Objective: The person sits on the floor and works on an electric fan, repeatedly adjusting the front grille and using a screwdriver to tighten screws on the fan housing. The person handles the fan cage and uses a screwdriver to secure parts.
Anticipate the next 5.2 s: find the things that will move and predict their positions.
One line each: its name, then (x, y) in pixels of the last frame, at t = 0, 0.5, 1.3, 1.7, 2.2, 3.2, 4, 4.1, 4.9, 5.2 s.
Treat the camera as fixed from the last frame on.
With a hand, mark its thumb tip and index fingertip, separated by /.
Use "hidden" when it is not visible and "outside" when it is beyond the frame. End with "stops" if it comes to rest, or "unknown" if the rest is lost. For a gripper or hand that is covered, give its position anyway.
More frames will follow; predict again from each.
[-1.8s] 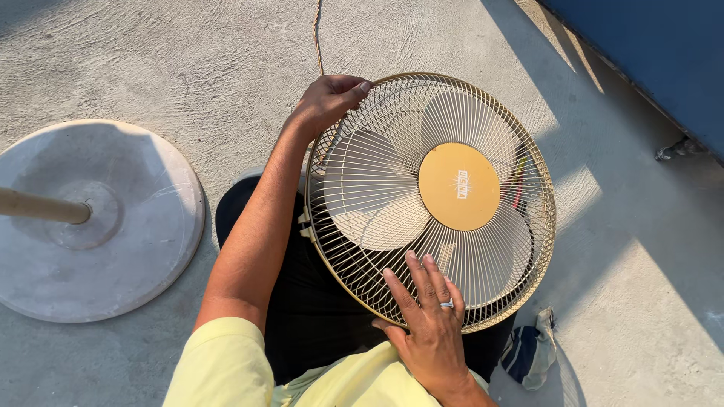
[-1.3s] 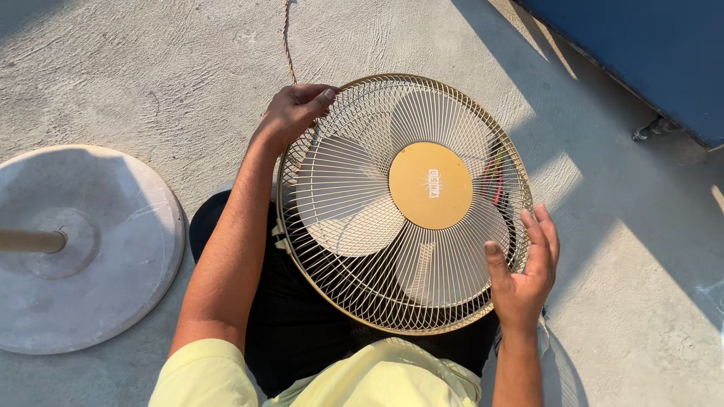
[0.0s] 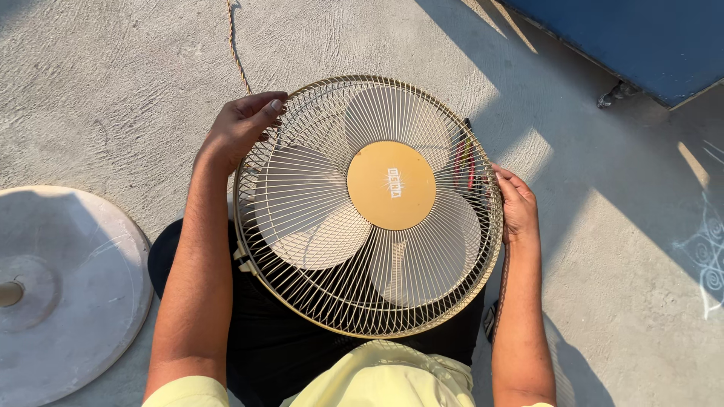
electric fan head with gold wire cage: (376, 200) (371, 193) (364, 187) (371, 172) (378, 189) (376, 191) (375, 186) (375, 189) (374, 192) (387, 189)
left hand: (283, 102)/(284, 96) (283, 102)/(281, 93) (275, 96)/(277, 91) (256, 103)/(260, 95) (258, 114)/(263, 108) (236, 145)/(247, 129) (244, 158)/(253, 137) (243, 163)/(252, 136) (244, 170)/(253, 140) (244, 171)/(257, 144)
right hand: (500, 175)/(493, 167) (503, 206)/(495, 195) (470, 283)/(470, 272) (494, 228)/(489, 219) (490, 269)/(499, 250) (386, 337)/(383, 336) (312, 304)/(283, 284) (301, 308)/(281, 281) (300, 334)/(288, 313) (566, 244)/(592, 233)

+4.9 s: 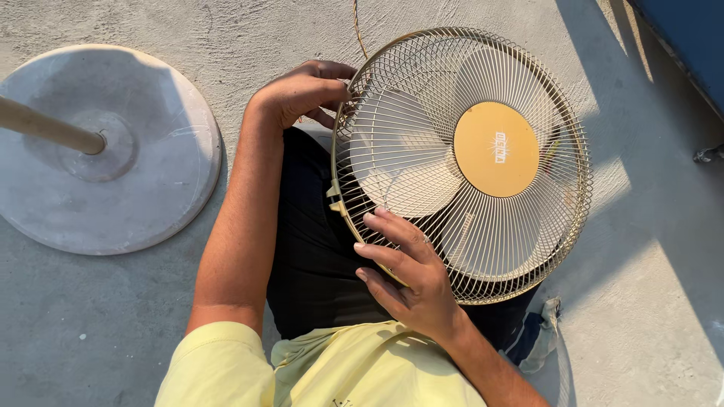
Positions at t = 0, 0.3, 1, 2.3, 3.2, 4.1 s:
electric fan head with gold wire cage: (472, 161) (470, 167) (440, 153) (455, 163) stops
left hand: (342, 98)/(354, 74) (342, 100)/(357, 79) (341, 80)/(338, 71) (343, 87)/(336, 58) (347, 88)/(337, 66) (336, 88)/(342, 75)
right hand: (359, 272)/(358, 246) (639, 281)/(671, 280) (578, 262)/(593, 242) (316, 199)/(310, 184) (311, 204)/(309, 201) (305, 220)/(302, 208)

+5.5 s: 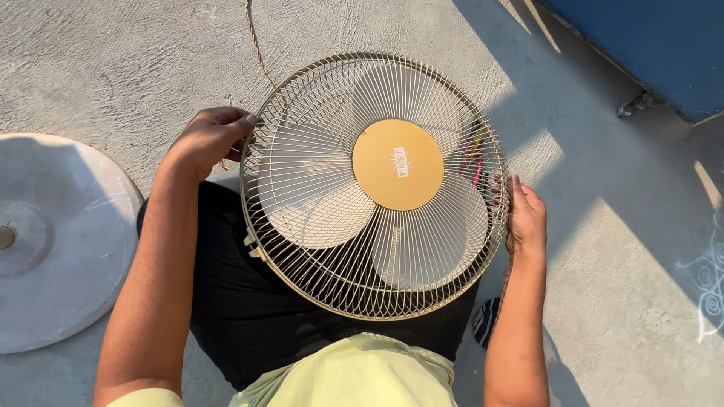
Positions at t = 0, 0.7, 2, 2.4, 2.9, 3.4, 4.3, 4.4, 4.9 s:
left hand: (255, 118)/(260, 125) (248, 118)/(249, 122) (313, 145)/(292, 102) (312, 164)/(283, 127) (294, 191)/(271, 182) (297, 212)/(273, 202) (345, 128)/(321, 91) (349, 127)/(321, 92) (351, 121)/(311, 118)
right hand: (518, 176)/(503, 178) (510, 183)/(503, 180) (454, 245)/(478, 201) (470, 227)/(490, 187) (485, 192)/(497, 168) (425, 250)/(466, 183) (424, 251)/(440, 200) (422, 251)/(438, 203) (447, 245)/(460, 220)

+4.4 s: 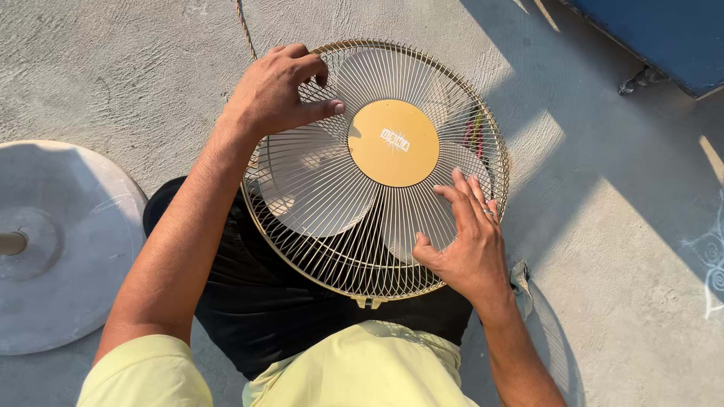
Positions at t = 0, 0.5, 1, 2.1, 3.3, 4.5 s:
left hand: (347, 116)/(318, 82) (348, 110)/(309, 108) (318, 139)/(296, 153) (241, 111)/(263, 101) (269, 106)/(267, 80) (255, 107)/(254, 112)
right hand: (424, 238)/(439, 189) (449, 231)/(461, 205) (473, 205)/(483, 187) (482, 197)/(496, 166) (489, 241)/(497, 155) (492, 250)/(507, 166)

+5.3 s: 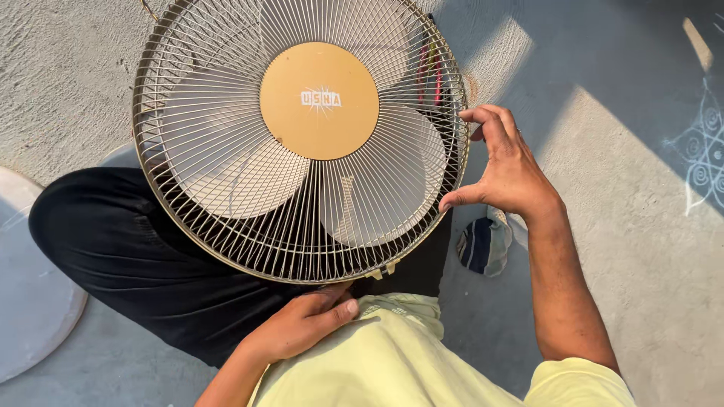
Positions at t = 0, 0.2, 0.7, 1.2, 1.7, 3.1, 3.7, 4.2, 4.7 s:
electric fan head with gold wire cage: (307, 119) (306, 117) (309, 121) (307, 127) (302, 129) (314, 189) (311, 127) (311, 123) (310, 112)
left hand: (355, 299)/(353, 299) (372, 280)/(387, 293) (377, 280)/(395, 282) (377, 286)/(392, 283) (379, 286)/(395, 285) (368, 273)/(387, 266) (374, 277)/(390, 271) (375, 279)/(390, 272) (259, 309)/(275, 254)
right hand: (442, 216)/(464, 113) (437, 217)/(461, 116) (395, 257)/(452, 185) (448, 151)/(459, 123) (445, 140)/(458, 133) (440, 149)/(446, 160) (423, 216)/(436, 202) (454, 200)/(464, 184) (448, 203)/(460, 175)

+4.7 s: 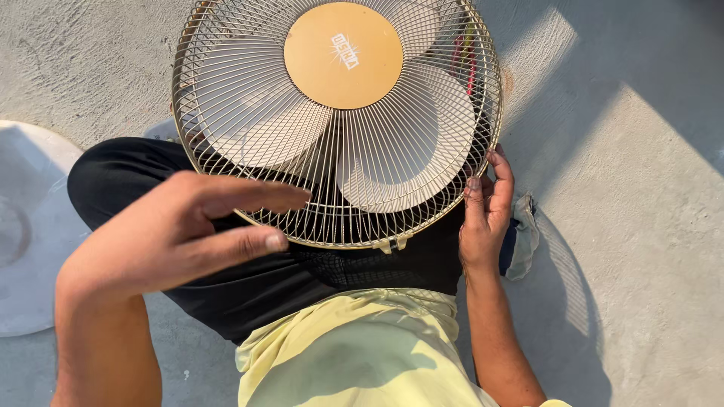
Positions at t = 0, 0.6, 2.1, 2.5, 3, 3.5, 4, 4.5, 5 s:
electric fan head with gold wire cage: (338, 83) (346, 90) (331, 88) (336, 87) (337, 88) (326, 101) (322, 95) (320, 98) (328, 102)
left hand: (267, 249)/(290, 204) outside outside/(213, 2) outside/(228, 2) outside/(249, 1) outside/(235, 3) outside/(241, 6) outside/(232, 7) outside/(235, 13)
right hand: (474, 182)/(489, 154) (380, 254)/(473, 168) (433, 218)/(481, 166) (446, 205)/(488, 147) (450, 202)/(494, 149) (451, 217)/(457, 201) (456, 193)/(460, 165) (479, 157)/(471, 130) (498, 132)/(479, 116)

